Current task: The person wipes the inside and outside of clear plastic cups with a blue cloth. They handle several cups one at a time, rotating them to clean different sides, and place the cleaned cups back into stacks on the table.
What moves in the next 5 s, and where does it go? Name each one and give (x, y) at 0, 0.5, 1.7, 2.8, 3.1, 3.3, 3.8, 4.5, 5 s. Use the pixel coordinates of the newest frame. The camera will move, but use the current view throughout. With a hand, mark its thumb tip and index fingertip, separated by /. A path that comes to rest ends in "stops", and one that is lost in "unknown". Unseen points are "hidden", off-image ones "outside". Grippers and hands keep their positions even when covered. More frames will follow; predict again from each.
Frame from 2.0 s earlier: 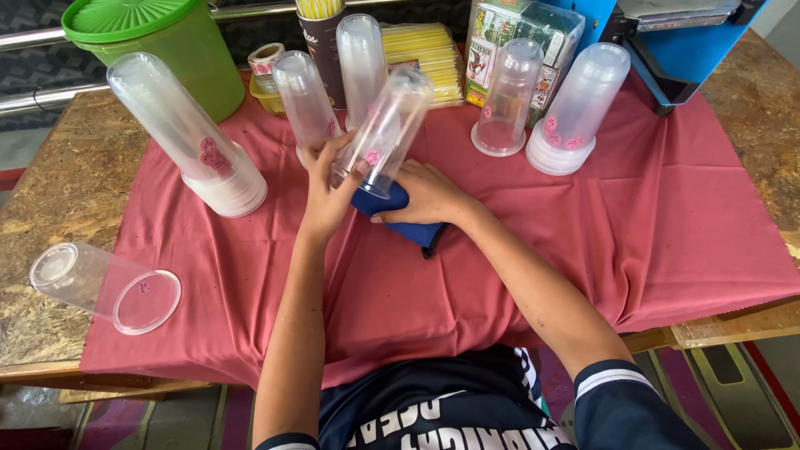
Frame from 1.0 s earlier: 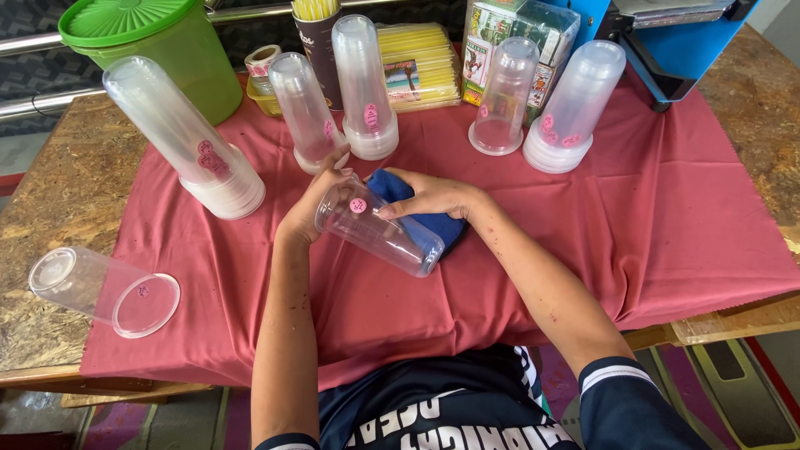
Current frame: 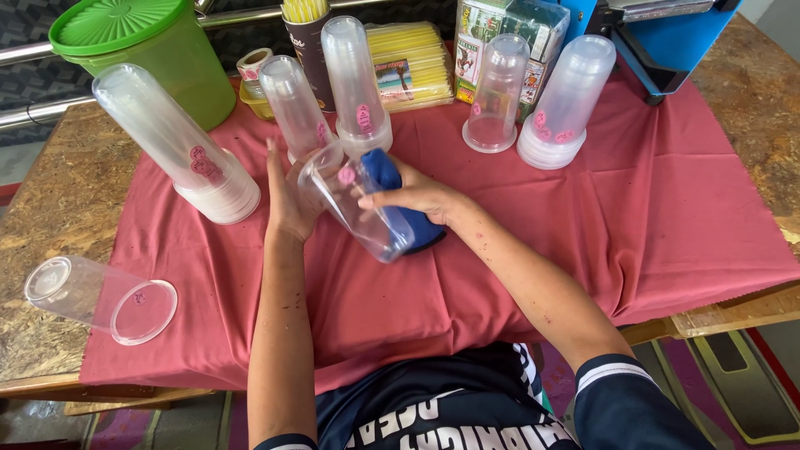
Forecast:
clear plastic cup with pink sticker: (355, 204) (352, 176) (352, 185) (346, 180) (346, 180) (346, 181) (345, 182) (359, 186) (342, 181)
blue cloth: (400, 200) (400, 189) (375, 176) (367, 170) (367, 169) (367, 171) (366, 180) (381, 150) (362, 184)
left hand: (268, 140)/(324, 148) (331, 147)/(365, 154) (341, 150)/(364, 167) (331, 145)/(362, 158) (333, 144)/(364, 158) (333, 145)/(365, 161) (333, 144)/(361, 159) (328, 145)/(377, 179) (314, 149)/(342, 154)
right hand: (352, 211)/(357, 169) (372, 151)/(385, 137) (361, 186)/(355, 150) (376, 198)/(362, 142) (378, 193)/(362, 141) (378, 188)/(358, 147) (376, 192)/(353, 157) (394, 163)/(380, 123) (371, 196)/(351, 161)

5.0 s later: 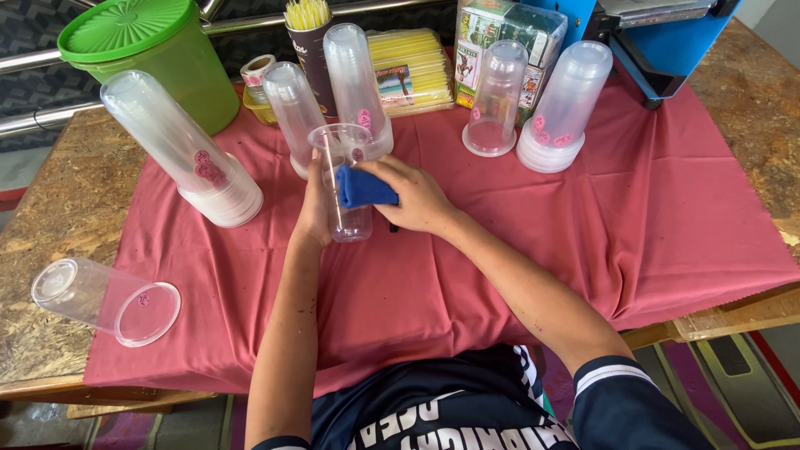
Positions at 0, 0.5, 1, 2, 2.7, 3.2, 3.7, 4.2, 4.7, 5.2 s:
clear plastic cup with pink sticker: (345, 185) (332, 178) (308, 170) (348, 184) (357, 191) (360, 194) (356, 192) stops
blue cloth: (365, 188) (361, 203) (360, 214) (369, 184) (382, 161) (384, 157) (379, 162) (375, 167) (375, 172) (370, 180)
left hand: (317, 153)/(345, 159) (308, 151)/(336, 149) (275, 147)/(307, 146) (313, 150)/(346, 153) (336, 150)/(360, 171) (342, 153)/(353, 173) (337, 152)/(349, 166) (334, 152)/(358, 167) (337, 151)/(347, 164) (333, 150)/(340, 161)
right hand: (373, 200)/(354, 165) (373, 206)/(349, 186) (372, 217)/(348, 199) (383, 188)/(359, 161) (391, 167)/(378, 140) (393, 166)/(382, 137) (385, 172)/(378, 143) (384, 176)/(371, 147) (383, 182)/(369, 149) (381, 191)/(362, 158)

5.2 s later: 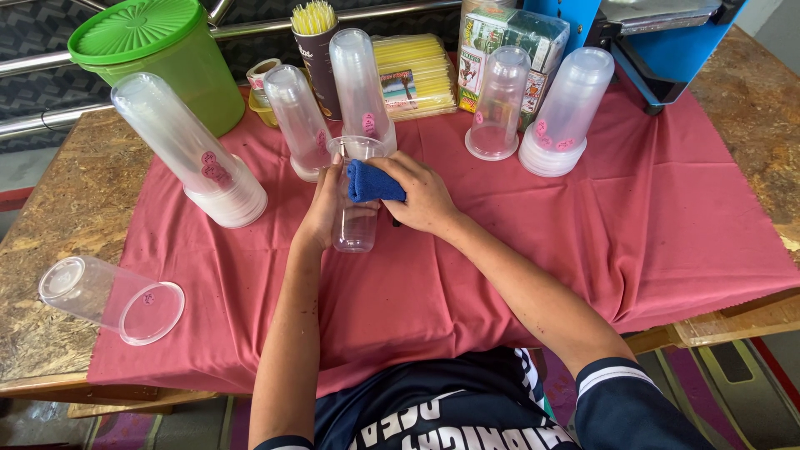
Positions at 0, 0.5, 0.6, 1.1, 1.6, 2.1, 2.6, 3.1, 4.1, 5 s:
blue cloth: (374, 183) (372, 183) (372, 185) (371, 187) (371, 186) (369, 187) (372, 190) (368, 206) (374, 188) (386, 165)
left hand: (338, 153)/(344, 164) (337, 154)/(344, 165) (338, 153)/(344, 167) (337, 150)/(350, 166) (338, 153)/(350, 166) (337, 151)/(349, 164) (339, 152)/(349, 162) (318, 153)/(343, 158) (343, 151)/(354, 163) (343, 160)/(373, 176)
right hand: (384, 194)/(366, 161) (383, 198)/(364, 163) (382, 199)/(364, 164) (381, 198)/(364, 167) (378, 200)/(361, 166) (379, 201)/(363, 165) (382, 201)/(362, 171) (384, 208)/(357, 191) (390, 197)/(366, 169) (399, 176)/(382, 145)

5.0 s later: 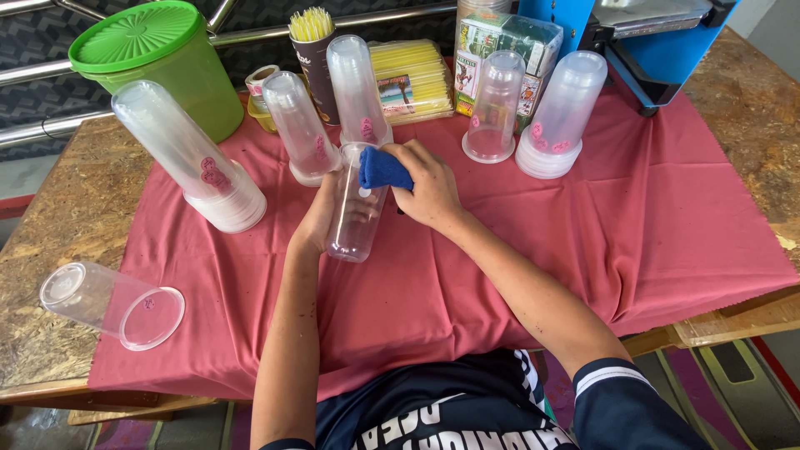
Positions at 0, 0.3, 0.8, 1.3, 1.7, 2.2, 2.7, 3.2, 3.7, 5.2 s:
blue cloth: (384, 170) (385, 168) (374, 183) (372, 191) (370, 196) (367, 200) (366, 200) (365, 202) (368, 198) (377, 180)
left hand: (341, 165)/(371, 181) (347, 163)/(365, 181) (334, 156)/(366, 175) (334, 157)/(358, 166) (334, 158)/(344, 163) (334, 158)/(346, 166) (308, 152)/(354, 164) (328, 152)/(353, 164) (313, 163)/(349, 166) (354, 169)/(352, 173)
right hand: (397, 180)/(380, 150) (397, 178)/(382, 149) (388, 193)/(369, 164) (384, 203)/(363, 172) (383, 205)/(361, 175) (382, 208)/(355, 178) (381, 209)/(357, 179) (381, 211)/(355, 181) (382, 208)/(356, 176) (390, 190)/(372, 161)

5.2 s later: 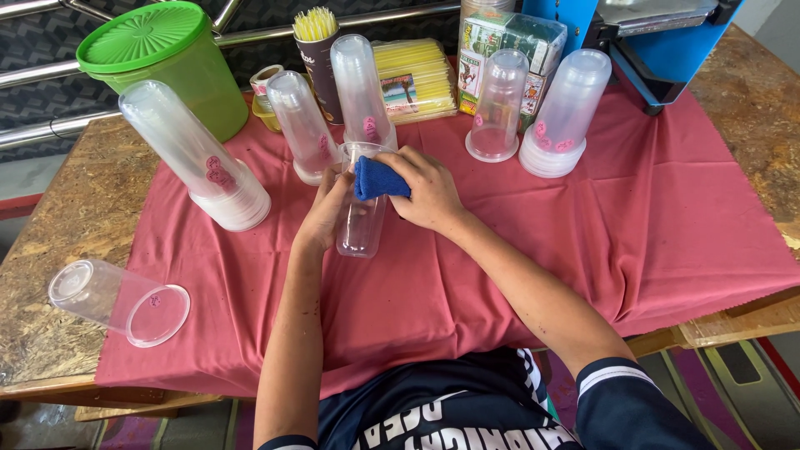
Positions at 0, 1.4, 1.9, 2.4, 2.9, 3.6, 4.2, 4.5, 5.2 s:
blue cloth: (380, 179) (375, 189) (372, 196) (368, 204) (373, 197) (384, 173) (371, 196) stops
left hand: (357, 168)/(355, 171) (345, 151)/(359, 153) (332, 154)/(343, 163) (316, 155)/(328, 161) (323, 154)/(338, 154) (333, 156)/(346, 159) (324, 157)/(337, 162) (318, 154)/(330, 159) (327, 154)/(336, 158)
right hand: (393, 189)/(375, 159) (388, 199)/(368, 168) (385, 204)/(363, 176) (380, 209)/(356, 185) (388, 199)/(364, 173) (394, 179)/(379, 151) (388, 200)/(361, 175) (389, 204)/(358, 186) (392, 199)/(361, 178)

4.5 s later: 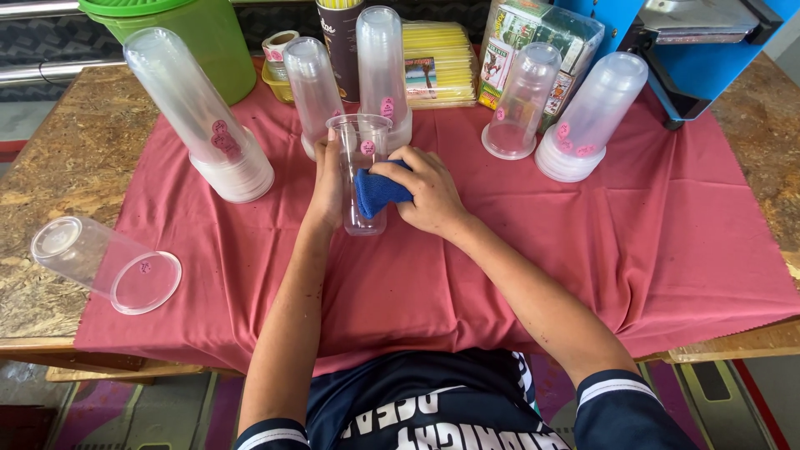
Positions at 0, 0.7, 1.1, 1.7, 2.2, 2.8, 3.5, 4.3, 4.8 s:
blue cloth: (380, 190) (383, 184) (396, 164) (397, 161) (394, 164) (377, 187) (374, 194) stops
left hand: (331, 132)/(340, 138) (340, 132)/(347, 138) (350, 134)/(358, 136) (351, 133)/(360, 135) (349, 134)/(356, 136) (326, 131)/(326, 128) (316, 132)/(316, 129) stops
right hand: (399, 192)/(370, 169) (403, 187)/(375, 162) (412, 174)/(390, 142) (414, 170)/(394, 137) (411, 174)/(389, 141) (398, 194)/(371, 162) (394, 201)/(362, 172) stops

